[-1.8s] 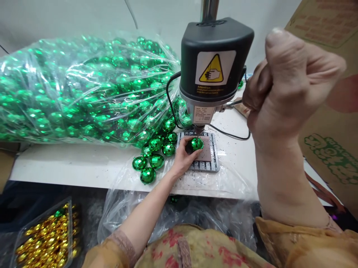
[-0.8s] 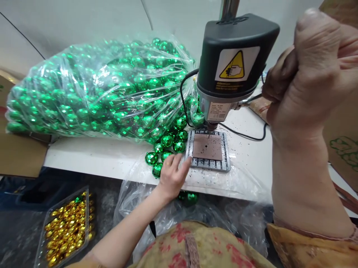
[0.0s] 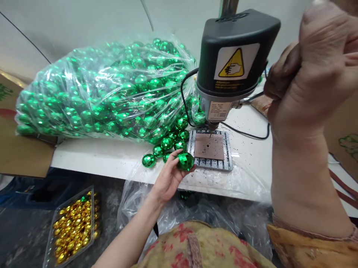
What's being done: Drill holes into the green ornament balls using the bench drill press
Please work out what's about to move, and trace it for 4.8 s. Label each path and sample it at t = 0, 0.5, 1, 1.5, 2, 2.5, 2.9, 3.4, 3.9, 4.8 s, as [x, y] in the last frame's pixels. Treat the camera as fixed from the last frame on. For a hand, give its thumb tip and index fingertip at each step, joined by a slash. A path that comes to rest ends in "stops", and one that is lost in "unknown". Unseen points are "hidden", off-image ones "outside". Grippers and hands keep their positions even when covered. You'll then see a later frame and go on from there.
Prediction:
drill press feed lever: [257, 96] [259, 94] [260, 94] [261, 93] [263, 93] [258, 100] [257, 102] [254, 105] [254, 100] hidden
green ornament ball: [186, 161] [199, 152] [200, 141] [207, 139] [210, 141] [210, 142] [211, 141] [211, 142] [211, 141] [196, 206]
left hand: [178, 156]/[182, 151] [201, 152]/[194, 144] [202, 140]/[194, 135] [211, 145]/[204, 133] [215, 148]/[209, 135] [215, 148]/[209, 135] [215, 148]/[209, 135] [216, 148]/[209, 135] [215, 148]/[209, 135] [172, 192]/[177, 188]
right hand: [313, 7]/[293, 73] [316, 3]/[297, 71] [317, 3]/[285, 72] outside/[290, 72] [316, 5]/[290, 76] [295, 79]/[276, 126] [290, 96]/[273, 135] [268, 115]/[266, 142] [287, 79]/[277, 122] unknown

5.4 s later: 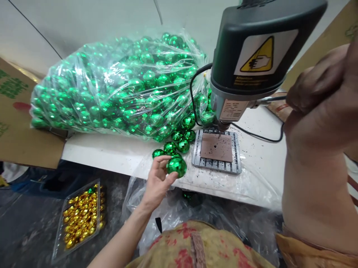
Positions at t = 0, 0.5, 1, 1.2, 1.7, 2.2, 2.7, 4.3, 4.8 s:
drill press feed lever: [277, 99] [290, 95] [294, 94] [295, 93] [292, 90] [288, 97] [279, 101] stops
green ornament ball: [177, 167] [208, 141] [214, 139] [214, 138] [218, 141] [218, 141] [218, 142] [209, 206] hidden
left hand: [175, 170]/[170, 156] [210, 142]/[204, 135] [218, 143]/[210, 132] [218, 143]/[210, 131] [222, 147]/[216, 134] [224, 147]/[217, 134] [224, 147]/[217, 135] [215, 225]/[219, 212] [180, 161]/[176, 153]

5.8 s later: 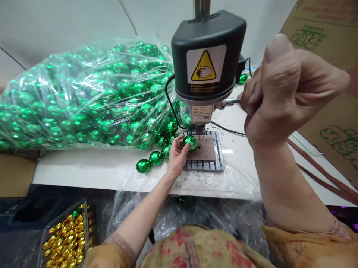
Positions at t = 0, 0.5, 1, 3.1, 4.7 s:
green ornament ball: [190, 143] [197, 142] [200, 142] [199, 143] hidden
green ornament ball: [144, 166] [144, 166] [144, 166] [144, 166] [170, 158]
left hand: [190, 142]/[184, 136] [199, 145]/[191, 133] [205, 148]/[198, 136] [204, 148]/[197, 137] [165, 159]/[166, 149]
right hand: [274, 47]/[254, 102] [273, 41]/[254, 104] [270, 27]/[254, 91] [275, 48]/[259, 105] [293, 28]/[255, 97]

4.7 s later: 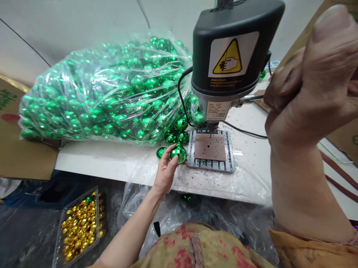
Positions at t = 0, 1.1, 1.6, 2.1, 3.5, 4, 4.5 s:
drill press feed lever: [257, 98] [268, 92] [260, 95] [255, 99] stops
green ornament ball: [178, 155] [211, 139] [211, 141] [211, 142] [206, 158] [196, 204] hidden
green ornament ball: [162, 153] [162, 153] [162, 153] [162, 153] [162, 153] [162, 153] [186, 152]
left hand: [174, 155]/[174, 145] [214, 147]/[206, 133] [214, 150]/[207, 135] [214, 150]/[208, 135] [213, 168]/[205, 153] [170, 170]/[172, 161] [181, 151]/[180, 142]

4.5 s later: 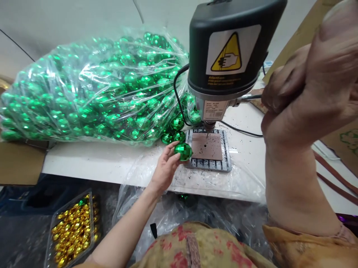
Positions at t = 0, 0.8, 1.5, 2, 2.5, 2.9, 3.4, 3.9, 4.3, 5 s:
drill press feed lever: [255, 97] [276, 89] [267, 86] [265, 92] [258, 98] [254, 102] [253, 105] [253, 98] [256, 95] [257, 96]
green ornament ball: [183, 152] [203, 141] [203, 140] [207, 142] [207, 141] [207, 141] [207, 141] [207, 141] [203, 203] hidden
left hand: [179, 152]/[177, 142] [207, 143]/[201, 134] [206, 141]/[201, 131] [211, 146]/[206, 134] [211, 146]/[206, 134] [211, 146]/[206, 133] [211, 146]/[206, 133] [211, 146]/[204, 133] [213, 218]/[209, 197] [177, 153]/[179, 144]

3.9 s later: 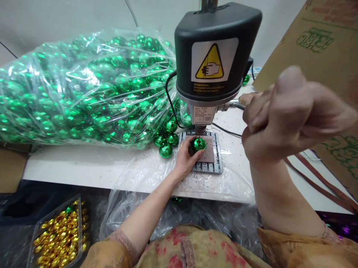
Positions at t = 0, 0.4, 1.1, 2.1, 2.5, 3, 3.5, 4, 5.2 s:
drill press feed lever: [238, 106] [238, 104] [241, 104] [253, 100] [252, 100] [246, 104] [241, 107] [240, 108] [240, 104]
green ornament ball: [199, 144] [195, 207] hidden hidden hidden hidden hidden hidden hidden
green ornament ball: [166, 150] [166, 150] [167, 150] [197, 143] [200, 145] [200, 144] [200, 144] [200, 144] [192, 208]
left hand: [203, 149]/[196, 136] [205, 222]/[201, 201] [170, 156]/[172, 147] [196, 142]/[192, 135] [202, 147]/[197, 138] [201, 149]/[198, 137] [202, 149]/[198, 138] [202, 149]/[199, 138] [201, 222]/[199, 203]

